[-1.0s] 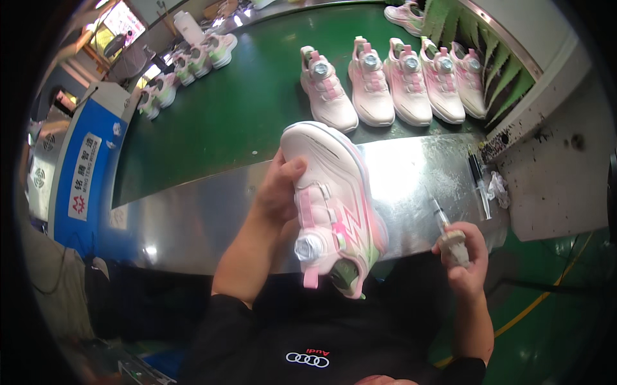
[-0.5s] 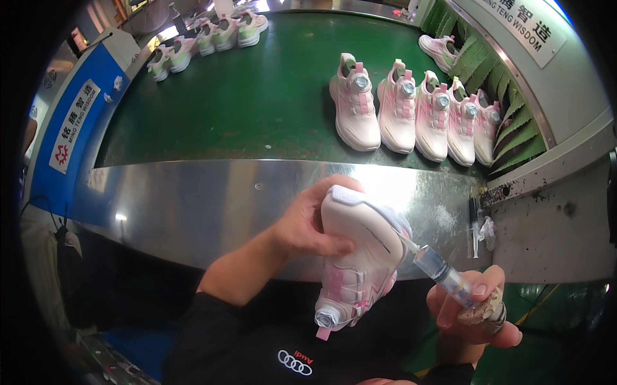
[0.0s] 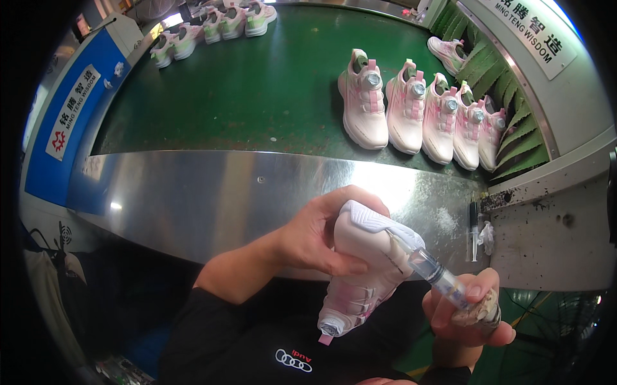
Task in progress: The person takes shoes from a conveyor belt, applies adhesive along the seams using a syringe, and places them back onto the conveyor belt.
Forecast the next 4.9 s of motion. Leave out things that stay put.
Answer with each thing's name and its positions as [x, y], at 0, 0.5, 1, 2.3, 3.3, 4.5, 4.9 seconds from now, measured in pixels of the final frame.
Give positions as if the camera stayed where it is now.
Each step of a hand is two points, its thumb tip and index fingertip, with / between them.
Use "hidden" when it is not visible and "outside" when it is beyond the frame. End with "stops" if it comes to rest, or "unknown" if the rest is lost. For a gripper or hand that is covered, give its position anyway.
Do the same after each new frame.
pink and white sneaker: [366, 268] [363, 260] [357, 240] [339, 229] [297, 245] [366, 271] [378, 269]
clear glue syringe with taped plunger: [445, 282] [443, 279] [432, 275] [403, 307] [385, 297] [431, 357] [431, 354]
left hand: [358, 275]/[382, 215] [351, 260]/[368, 194] [336, 212]/[349, 167] [329, 154]/[347, 160] [253, 258]/[252, 229] [376, 320]/[392, 300] [395, 309]/[406, 290]
right hand: [512, 338]/[471, 289] [508, 339]/[466, 292] [475, 334]/[444, 285] [425, 354]/[408, 317] [381, 341]/[384, 306] outside/[430, 372] outside/[426, 369]

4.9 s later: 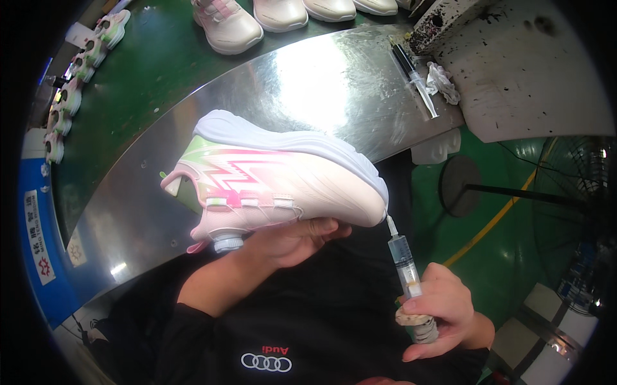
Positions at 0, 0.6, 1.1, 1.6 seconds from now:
pink and white sneaker: [281, 181] [280, 166] [282, 160] [261, 190]
clear glue syringe with taped plunger: [409, 277] [384, 273] [378, 269] [412, 236]
left hand: [331, 224]/[340, 191] [332, 212]/[350, 188] [336, 205]/[355, 182] [284, 261]/[308, 218]
right hand: [398, 356]/[403, 307] [359, 315]/[367, 299] [357, 296]/[360, 289] [375, 279]/[395, 254]

